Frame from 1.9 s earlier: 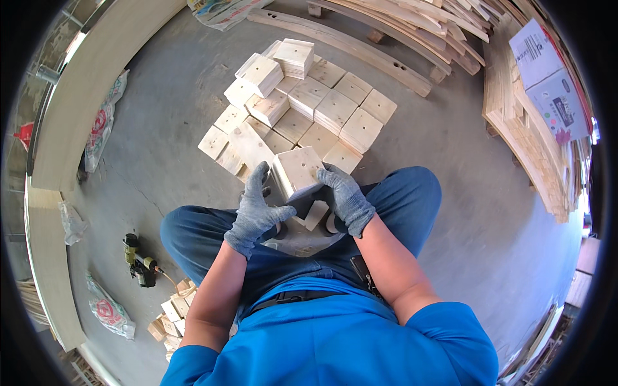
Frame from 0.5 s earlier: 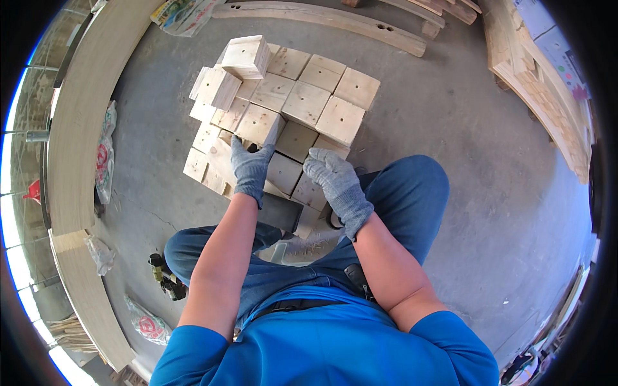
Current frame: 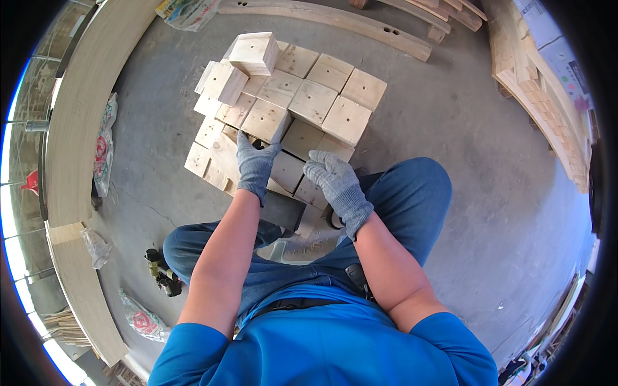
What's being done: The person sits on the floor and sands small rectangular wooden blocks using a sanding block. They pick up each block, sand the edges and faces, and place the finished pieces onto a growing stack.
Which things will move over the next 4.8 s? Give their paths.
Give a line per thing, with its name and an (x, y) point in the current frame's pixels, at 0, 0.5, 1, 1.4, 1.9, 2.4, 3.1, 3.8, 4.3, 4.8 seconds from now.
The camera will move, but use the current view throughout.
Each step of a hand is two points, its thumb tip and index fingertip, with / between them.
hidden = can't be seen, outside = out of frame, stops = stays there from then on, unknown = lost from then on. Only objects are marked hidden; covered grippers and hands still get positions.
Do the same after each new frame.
layered pale wooden block: (226, 83) (226, 83) (226, 83) (226, 83) (226, 83) (226, 83) (219, 86) (230, 201) (267, 183) (267, 189)
dark gray sanding block: (282, 210) (282, 210) (269, 214) (268, 209) (265, 206) (263, 203) (263, 205) (273, 192) (293, 188) (289, 186)
left hand: (275, 142)/(248, 129) (240, 171)/(220, 158) (243, 195)/(232, 185) (254, 196)/(243, 185) (245, 193)/(237, 184) (216, 144)/(181, 134) (225, 103)/(196, 82) (236, 217)/(233, 195) (278, 210)/(246, 178) (283, 208)/(244, 180)
right hand: (306, 170)/(308, 157) (304, 175)/(310, 163) (291, 212)/(291, 174) (286, 227)/(274, 192) (282, 223)/(271, 191) (279, 224)/(269, 194) (278, 226)/(267, 195) (287, 205)/(287, 171) (303, 203)/(308, 170) (302, 197)/(305, 166)

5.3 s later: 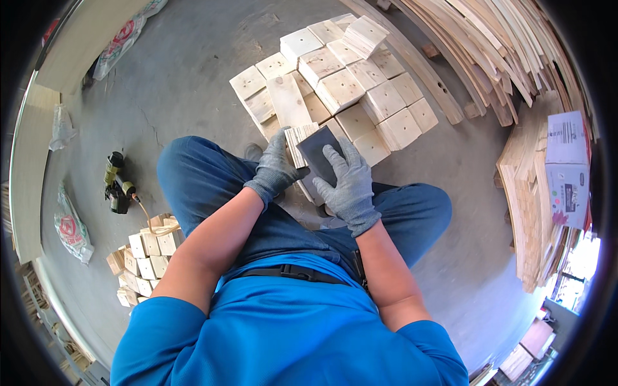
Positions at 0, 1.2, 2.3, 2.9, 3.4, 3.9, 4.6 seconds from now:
layered pale wooden block: (300, 143) (302, 151) (310, 146) (312, 145) (317, 144) (314, 143) (324, 156)
dark gray sanding block: (322, 154) (301, 121) (318, 117) (328, 147) (354, 141) (354, 159) (353, 159)
left hand: (311, 169)/(292, 131) (314, 169)/(294, 130) (309, 164)/(295, 129) (311, 167)/(296, 130) (311, 168)/(297, 131) (317, 171)/(290, 124) (318, 182)/(307, 133)
right hand: (321, 180)/(331, 146) (301, 146)/(306, 113) (317, 140)/(325, 110) (327, 169)/(332, 137) (348, 154)/(365, 133) (348, 173)/(363, 155) (346, 174)/(361, 156)

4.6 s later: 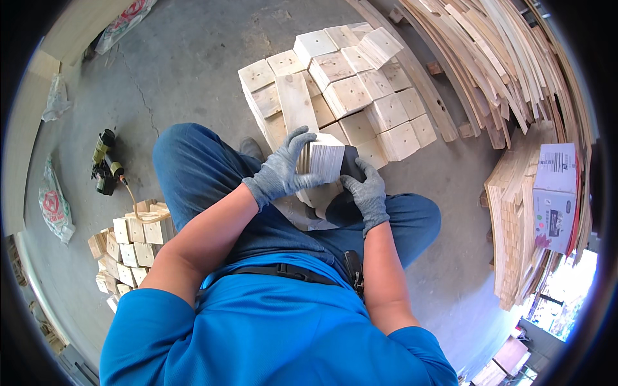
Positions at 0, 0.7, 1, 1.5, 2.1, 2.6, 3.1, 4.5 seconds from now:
layered pale wooden block: (325, 158) (319, 156) (317, 149) (320, 144) stops
left hand: (317, 184)/(311, 134) (316, 167)/(304, 133) (316, 164)/(302, 129) (318, 167)/(296, 118) (321, 171)/(304, 125) stops

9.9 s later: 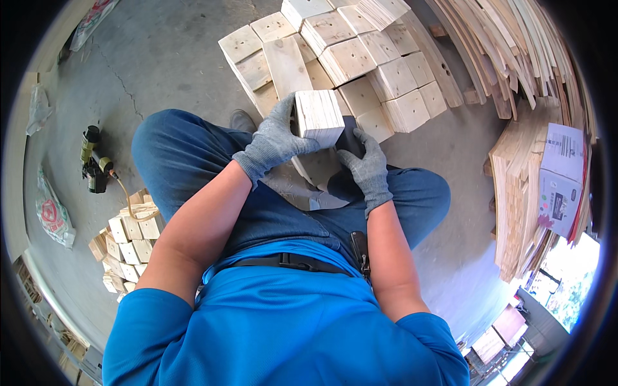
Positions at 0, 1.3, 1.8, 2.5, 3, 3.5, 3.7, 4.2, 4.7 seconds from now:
left hand: (323, 146)/(298, 97) (318, 147)/(298, 97) (319, 146)/(299, 97) (320, 146)/(301, 96) (321, 144)/(301, 96) (323, 145)/(303, 97) (326, 145)/(308, 97) (325, 150)/(304, 97) (309, 150)/(292, 98)

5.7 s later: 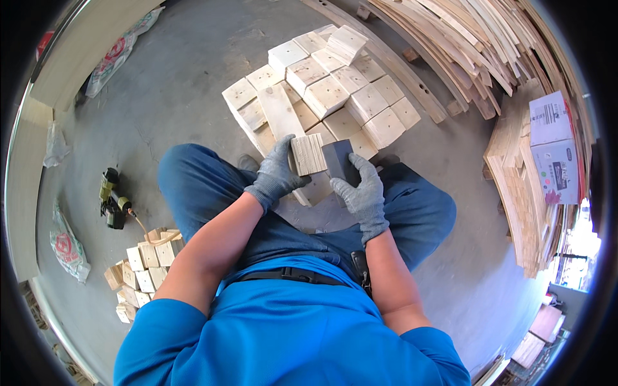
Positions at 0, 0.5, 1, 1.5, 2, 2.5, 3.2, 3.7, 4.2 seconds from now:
layered pale wooden block: (309, 154) (308, 138) (304, 143) (314, 140) (308, 143) (310, 140) (311, 141) (299, 129) (305, 147)
dark gray sanding block: (341, 163) (336, 155) (308, 111) (326, 168) (318, 119) (326, 140) (366, 150) (358, 152) (356, 151)
left hand: (309, 179)/(290, 136) (313, 164)/(294, 124) (317, 161)/(298, 123) (315, 162)/(297, 126) (314, 164)/(296, 125) (313, 163)/(297, 125) (308, 166)/(291, 127) (295, 154)/(283, 112) (287, 169)/(291, 139)
right hand: (334, 183)/(353, 157) (331, 178)/(347, 148) (306, 131)/(310, 106) (322, 189)/(324, 159) (314, 139)/(320, 112) (324, 161)/(328, 131) (358, 162)/(375, 144) (350, 164)/(368, 145) (348, 161)/(364, 143)

